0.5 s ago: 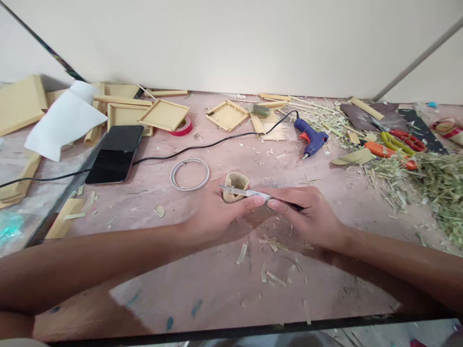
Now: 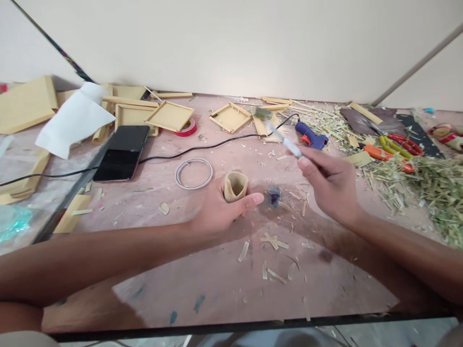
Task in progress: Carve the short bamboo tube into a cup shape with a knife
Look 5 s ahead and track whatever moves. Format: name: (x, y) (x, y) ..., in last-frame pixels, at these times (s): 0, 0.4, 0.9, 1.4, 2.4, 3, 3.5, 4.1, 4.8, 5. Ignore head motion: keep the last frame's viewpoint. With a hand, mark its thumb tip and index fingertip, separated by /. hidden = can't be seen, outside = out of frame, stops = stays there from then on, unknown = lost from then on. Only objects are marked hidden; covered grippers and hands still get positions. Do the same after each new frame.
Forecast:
short bamboo tube: (235, 187) (233, 183) (231, 182) (232, 183) (234, 184) (233, 185) (236, 190) (233, 187) (243, 197) (247, 198)
knife with dark handle: (292, 147) (272, 184) (271, 186) (273, 187) (300, 144) (273, 190) (292, 151) (275, 186) (285, 178) (280, 189)
left hand: (267, 196)/(248, 203) (229, 166)/(246, 179) (230, 167)/(239, 180) (230, 166)/(239, 181) (235, 163)/(243, 186) (229, 164)/(241, 183) (232, 168)/(243, 201) (232, 158)/(242, 186) (255, 208)/(250, 199) (259, 210)/(256, 211)
right hand: (299, 159)/(287, 153) (283, 186)/(278, 188) (283, 189)/(271, 189) (284, 191)/(272, 189) (308, 156)/(298, 149) (285, 192)/(274, 193) (302, 160)/(295, 160) (288, 189)/(277, 190) (298, 181)/(291, 180) (295, 189)/(286, 185)

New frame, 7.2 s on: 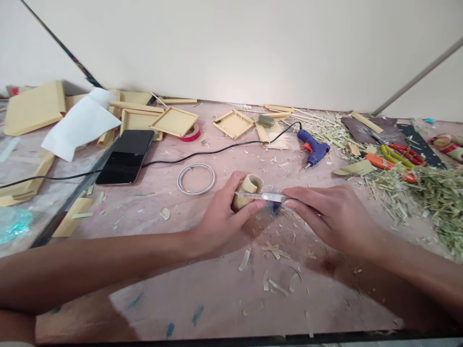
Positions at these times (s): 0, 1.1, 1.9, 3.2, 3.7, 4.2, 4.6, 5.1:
short bamboo tube: (247, 192) (244, 196) (241, 195) (240, 198) (237, 197) (239, 202) (247, 194) (244, 193)
knife with dark handle: (274, 198) (270, 203) (286, 183) (266, 211) (267, 206) (275, 190) (273, 194) (266, 206)
left hand: (264, 198)/(255, 190) (265, 207)/(255, 195) (266, 197)/(248, 203) (274, 221)/(250, 201) (270, 206)/(251, 206) (253, 205)/(247, 190) (257, 193)/(258, 176) (272, 207)/(254, 200)
right hand: (286, 203)/(279, 202) (282, 206)/(274, 202) (295, 193)/(282, 188) (272, 216)/(265, 217) (272, 214)/(263, 216) (281, 199)/(275, 204) (279, 203)/(269, 203) (273, 214)/(260, 211)

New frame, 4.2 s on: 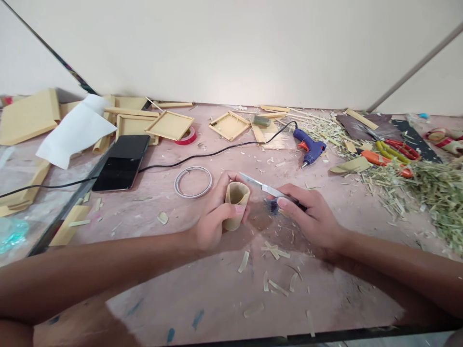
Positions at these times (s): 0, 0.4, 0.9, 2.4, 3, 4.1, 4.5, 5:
short bamboo tube: (236, 203) (243, 196) (241, 194) (241, 194) (234, 197) (237, 197) (240, 197) (236, 197)
knife with dark handle: (272, 191) (270, 194) (263, 207) (262, 208) (274, 194) (278, 189) (261, 209) (273, 195)
left hand: (250, 206)/(244, 191) (253, 194)/(254, 177) (269, 208)/(251, 201) (267, 209)/(249, 199) (266, 202)/(242, 210) (268, 206)/(245, 207) (269, 216)/(249, 205) (269, 211)/(247, 209)
right hand: (277, 199)/(272, 205) (276, 203)/(266, 204) (271, 214)/(257, 212) (268, 215)/(260, 221) (279, 204)/(267, 205) (280, 199)/(270, 202) (269, 219)/(261, 224) (276, 204)/(268, 209)

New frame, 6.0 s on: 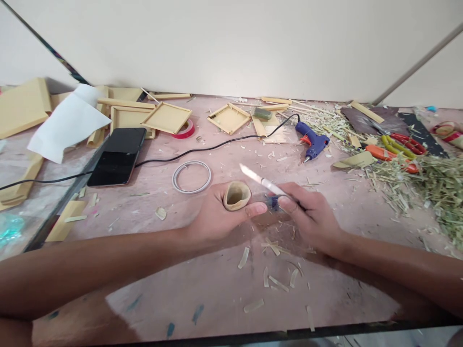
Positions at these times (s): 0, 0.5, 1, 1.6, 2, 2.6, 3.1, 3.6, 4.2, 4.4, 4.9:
knife with dark handle: (271, 187) (264, 204) (263, 206) (276, 191) (267, 201) (272, 198) (274, 200) (275, 200) (267, 201) (266, 203) (263, 201)
left hand: (271, 207)/(245, 214) (270, 214)/(254, 193) (271, 209)/(253, 205) (269, 206)/(248, 205) (267, 212)/(254, 191) (269, 209)/(251, 201) (267, 206)/(252, 204) (261, 196)/(252, 188) (264, 201)/(256, 184) (270, 212)/(261, 183) (269, 206)/(249, 198)
right hand: (279, 200)/(268, 201) (270, 210)/(261, 212) (271, 214)/(259, 216) (280, 201)/(268, 204) (274, 208)/(266, 214) (274, 209)/(275, 215) (273, 208)/(272, 214) (275, 208)/(274, 214) (276, 206)/(270, 209) (273, 207)/(266, 210) (271, 210)/(262, 213)

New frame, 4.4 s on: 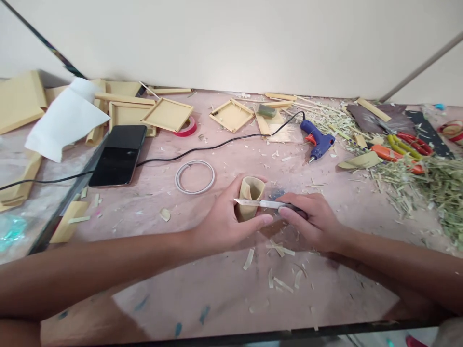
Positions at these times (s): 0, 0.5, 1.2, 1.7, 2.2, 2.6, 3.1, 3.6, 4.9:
knife with dark handle: (271, 204) (268, 203) (267, 205) (268, 202) (269, 205) (266, 205) (275, 196) (267, 204) (269, 204)
left hand: (276, 216)/(267, 185) (276, 209)/(254, 200) (275, 212)/(263, 184) (275, 205)/(251, 202) (273, 211)/(257, 197) (275, 212)/(255, 200) (274, 206)/(252, 200) stops
right hand: (278, 209)/(271, 211) (276, 212)/(266, 214) (276, 212)/(265, 211) (277, 212)/(263, 212) (279, 213)/(267, 212) (276, 214)/(264, 218) (282, 203)/(272, 204) (275, 210)/(266, 216) (277, 210)/(265, 211)

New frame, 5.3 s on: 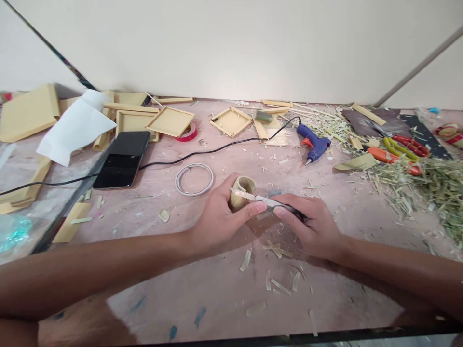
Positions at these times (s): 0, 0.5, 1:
left hand: (268, 201)/(250, 197) (268, 206)/(259, 190) (266, 205)/(256, 196)

